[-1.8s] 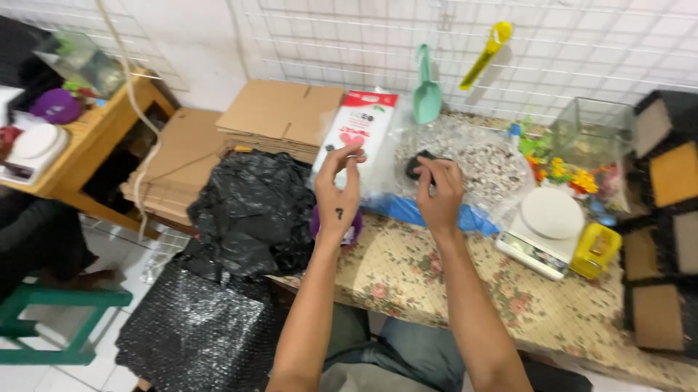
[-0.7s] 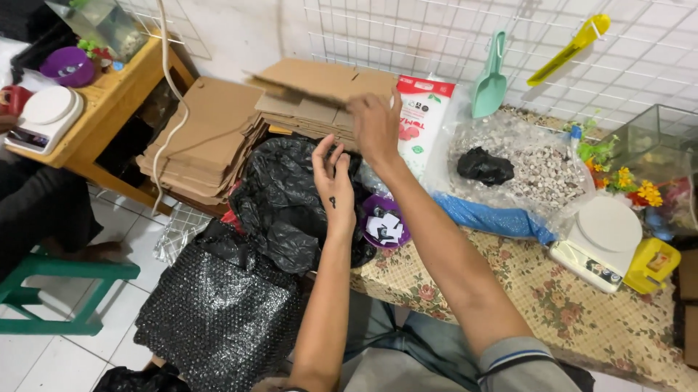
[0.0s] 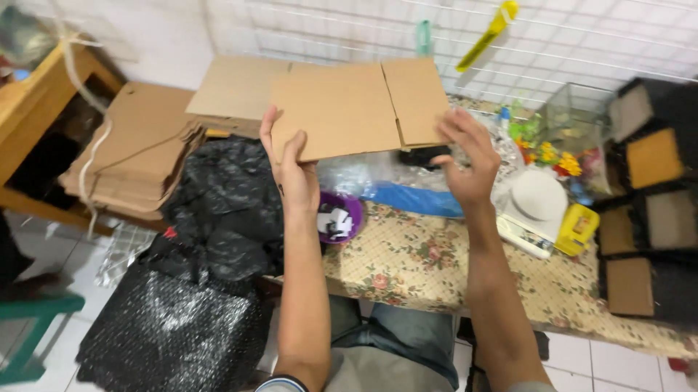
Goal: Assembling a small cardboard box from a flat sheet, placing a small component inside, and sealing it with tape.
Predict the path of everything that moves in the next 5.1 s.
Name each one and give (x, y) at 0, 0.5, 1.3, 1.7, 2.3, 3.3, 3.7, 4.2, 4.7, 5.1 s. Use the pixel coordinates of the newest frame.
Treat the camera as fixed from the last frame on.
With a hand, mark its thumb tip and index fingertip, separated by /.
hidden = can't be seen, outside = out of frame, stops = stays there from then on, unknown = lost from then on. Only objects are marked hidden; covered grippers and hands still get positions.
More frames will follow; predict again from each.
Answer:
small brown cardboard box: (360, 108) (460, 90) (471, 120) (475, 119) (480, 131) (470, 119) (489, 120) (491, 119) (488, 107) (485, 105)
left hand: (300, 134)/(272, 112) (394, 114)/(374, 97) (396, 120)/(370, 97) (392, 120)/(380, 97) (380, 126)/(407, 118) (419, 117)/(398, 88) (421, 127)/(417, 96) (411, 131)/(419, 109) (435, 122)/(412, 102) (433, 122)/(427, 101)
right hand: (430, 158)/(439, 125) (510, 125)/(520, 111) (515, 138)/(534, 123) (542, 146)/(557, 120) (546, 154)/(530, 125) (522, 147)/(513, 106) (540, 151)/(540, 107) (506, 140)/(538, 119) (511, 145)/(541, 108) (472, 144)/(537, 111)

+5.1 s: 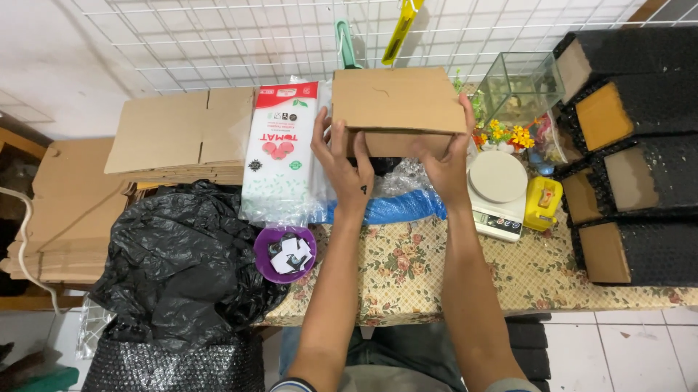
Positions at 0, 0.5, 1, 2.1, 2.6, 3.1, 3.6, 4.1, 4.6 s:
small brown cardboard box: (397, 111) (411, 99) (399, 99) (403, 120) (427, 105) (421, 107) (418, 111) (418, 109) (389, 137)
left hand: (359, 132)/(341, 115) (364, 129)/(342, 123) (346, 128)/(326, 115) (342, 131)/(329, 127) (388, 133)/(381, 121) (377, 132)/(378, 130) (373, 132)/(373, 133) (359, 131)/(360, 131) (326, 150)/(306, 103)
right hand: (406, 145)/(464, 97) (448, 125)/(503, 92) (455, 131)/(464, 102) (477, 132)/(433, 111) (474, 119)/(449, 104) (461, 127)/(458, 109) (453, 133)/(456, 115) (455, 125)/(461, 111) (435, 133)/(429, 115)

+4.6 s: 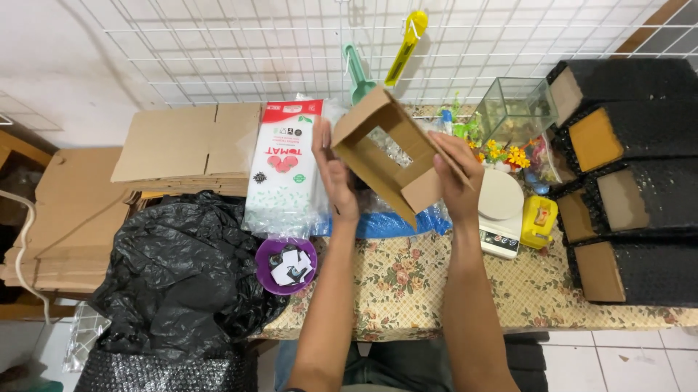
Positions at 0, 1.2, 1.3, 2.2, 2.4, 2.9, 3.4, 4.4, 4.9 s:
small brown cardboard box: (393, 155) (438, 149) (425, 151) (386, 162) (384, 163) (385, 165) (389, 166) (396, 153) (400, 160)
left hand: (334, 165)/(315, 120) (428, 209)/(427, 183) (424, 209)/(417, 180) (371, 206)/(380, 211) (369, 206)/(380, 208) (379, 221)/(384, 217) (394, 231)/(395, 225) (407, 206)/(387, 160) (394, 197)/(374, 144)
right hand: (437, 152)/(431, 135) (437, 185)/(454, 172) (439, 178)/(473, 147) (411, 144)/(410, 138) (390, 138)/(390, 122) (368, 123)/(386, 118) (373, 140)/(379, 99) (399, 175)/(432, 135) (401, 180)/(439, 142)

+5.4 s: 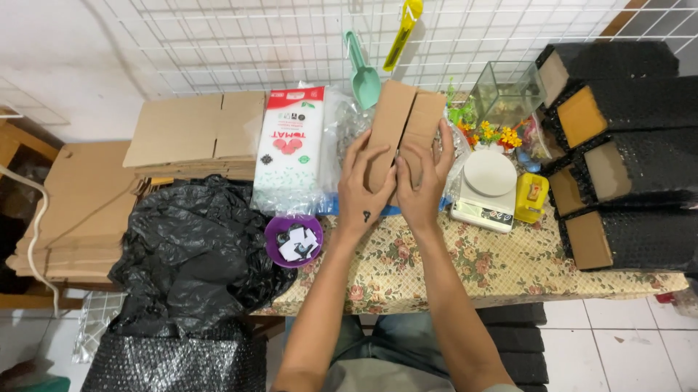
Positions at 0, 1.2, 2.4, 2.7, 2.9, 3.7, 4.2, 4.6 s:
small brown cardboard box: (401, 136) (388, 143) (378, 139) (379, 138) (379, 137) (382, 138) stops
left hand: (394, 169)/(387, 145) (388, 176)/(373, 149) (349, 155)/(364, 108) (347, 155)/(367, 111) (347, 156)/(368, 113) (378, 155)/(373, 113) (389, 182)/(369, 143) (376, 169)/(367, 138)
right hand: (400, 157)/(403, 144) (388, 129)/(396, 94) (378, 112)/(382, 99) (384, 110)/(386, 96) (384, 109)/(386, 97) (389, 108)/(390, 95) (397, 103)/(402, 88) (406, 120)/(428, 82)

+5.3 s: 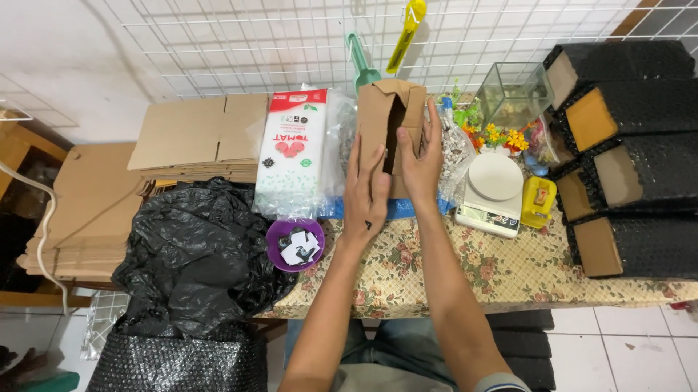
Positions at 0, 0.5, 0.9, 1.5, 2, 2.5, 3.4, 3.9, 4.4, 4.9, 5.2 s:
small brown cardboard box: (389, 136) (390, 136) (392, 135) (396, 132) (398, 134) (394, 136) (387, 141) (385, 134) (380, 116) (391, 120) (393, 140)
left hand: (386, 173)/(383, 143) (385, 135)/(383, 101) (391, 135)/(389, 102) (390, 133)/(394, 105) (396, 130)/(399, 108) (393, 123)/(372, 96) (371, 120)/(375, 90) (371, 119)/(346, 89) (345, 140)/(322, 127) (320, 139)/(324, 126) (320, 154)/(333, 141)
right hand: (401, 127)/(435, 98) (393, 134)/(418, 98) (399, 135)/(418, 104) (402, 134)/(419, 105) (403, 136)/(421, 106) (400, 139)/(417, 108) (379, 145)/(403, 95) (384, 145)/(425, 90) (466, 125)/(446, 104) (442, 144)/(456, 114) (474, 136)/(456, 142)

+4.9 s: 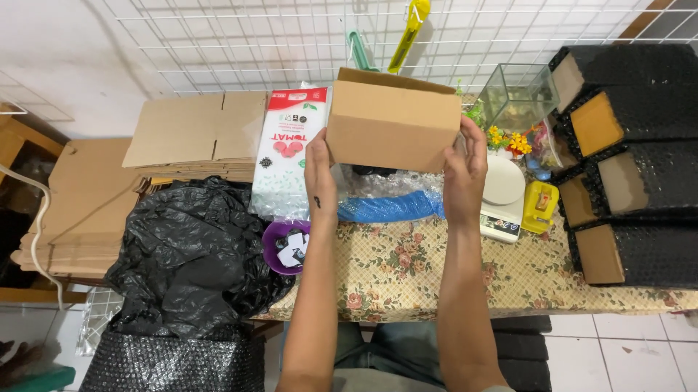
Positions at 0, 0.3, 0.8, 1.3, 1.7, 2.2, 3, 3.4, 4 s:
small brown cardboard box: (393, 122) (394, 143) (404, 164) (403, 169) (404, 170) (399, 167) (394, 168) (400, 169) (381, 149)
left hand: (318, 141)/(323, 127) (319, 156)/(332, 142) (351, 196)/(357, 157) (387, 189)/(367, 145) (365, 173)/(352, 148) (333, 164)/(335, 148) (337, 176)/(333, 131) (343, 176)/(354, 138) (324, 163)/(326, 130)
right hand: (444, 148)/(460, 116) (477, 139)/(458, 145) (451, 164)/(456, 137) (436, 171)/(457, 136) (464, 174)/(467, 140) (461, 154)/(464, 130) (457, 133)/(445, 124) (462, 141)/(441, 125) (452, 102)/(420, 106)

